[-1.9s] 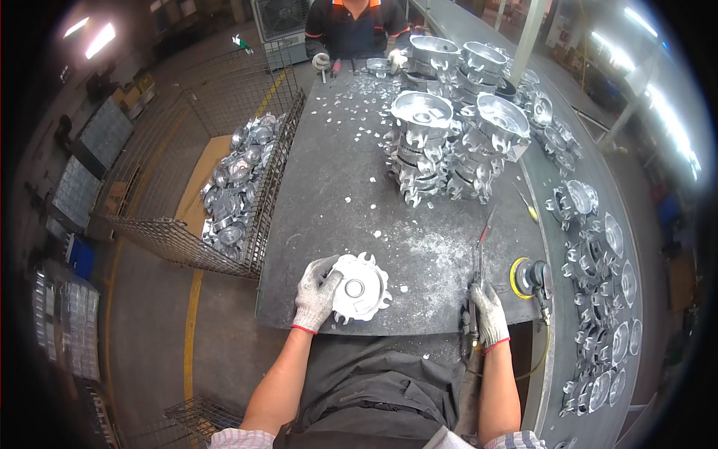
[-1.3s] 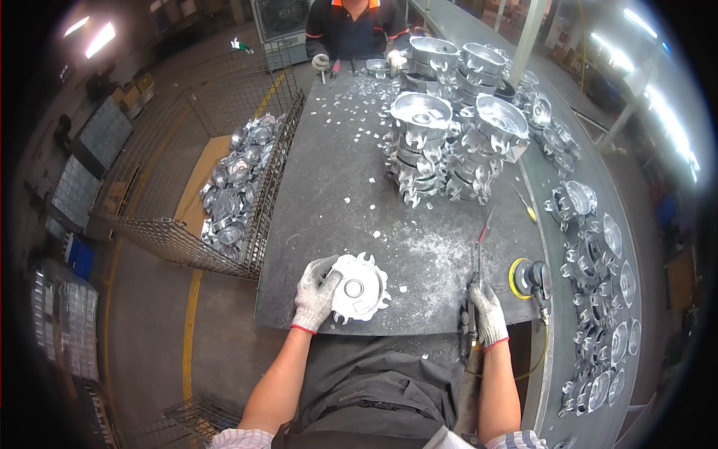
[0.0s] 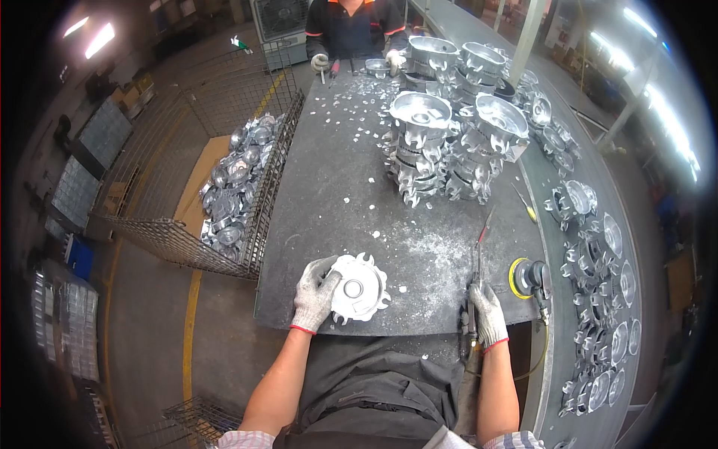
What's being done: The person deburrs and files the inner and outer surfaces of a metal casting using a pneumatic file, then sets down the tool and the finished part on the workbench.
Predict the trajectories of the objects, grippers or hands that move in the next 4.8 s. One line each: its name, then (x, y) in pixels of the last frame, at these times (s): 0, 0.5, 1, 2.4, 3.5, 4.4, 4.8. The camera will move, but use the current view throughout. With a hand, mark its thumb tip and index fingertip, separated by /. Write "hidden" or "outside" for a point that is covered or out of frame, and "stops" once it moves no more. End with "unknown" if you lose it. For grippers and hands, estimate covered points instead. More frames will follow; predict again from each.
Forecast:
round silver metal casting: (355, 287) (373, 291) (372, 288) (372, 291) (365, 291) stops
left hand: (337, 276)/(334, 260) (355, 275)/(350, 255) (380, 318)/(381, 296) (351, 305)/(350, 286) (329, 292)/(324, 278) stops

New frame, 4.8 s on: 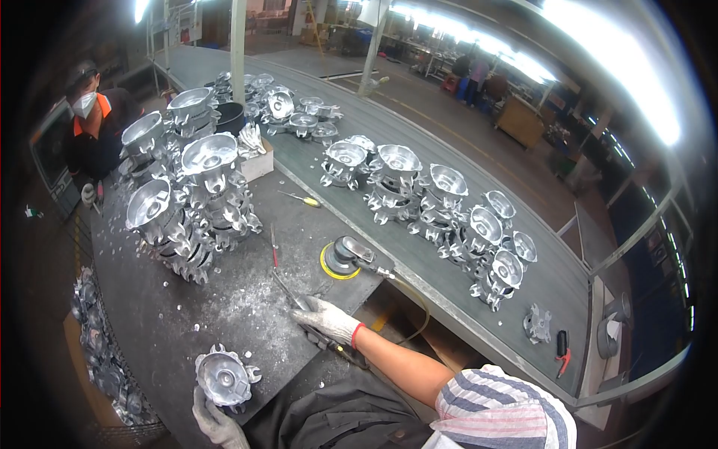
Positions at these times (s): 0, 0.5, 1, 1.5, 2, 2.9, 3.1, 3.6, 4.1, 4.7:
pneumatic file with air hose: (313, 318) (312, 318) (312, 318) (311, 318) (312, 323) (314, 322) (311, 321) (299, 321) (308, 351) (314, 355)
left hand: (205, 401)/(196, 392) (205, 401)/(196, 392) (205, 401)/(196, 391) (209, 397)/(197, 389) (199, 403)/(185, 393) (200, 374)/(169, 366) (201, 359)/(173, 345) (207, 374)/(192, 367) (213, 365)/(207, 352) (259, 403)/(240, 387)
right hand: (292, 314)/(293, 305) (293, 314)/(296, 301) (292, 313)/(293, 306) (293, 311)/(293, 303) (294, 309)/(295, 306) (297, 314)/(294, 304) (295, 314)/(293, 305) (292, 338)/(293, 314) (312, 370)/(304, 332) (307, 374)/(312, 344)

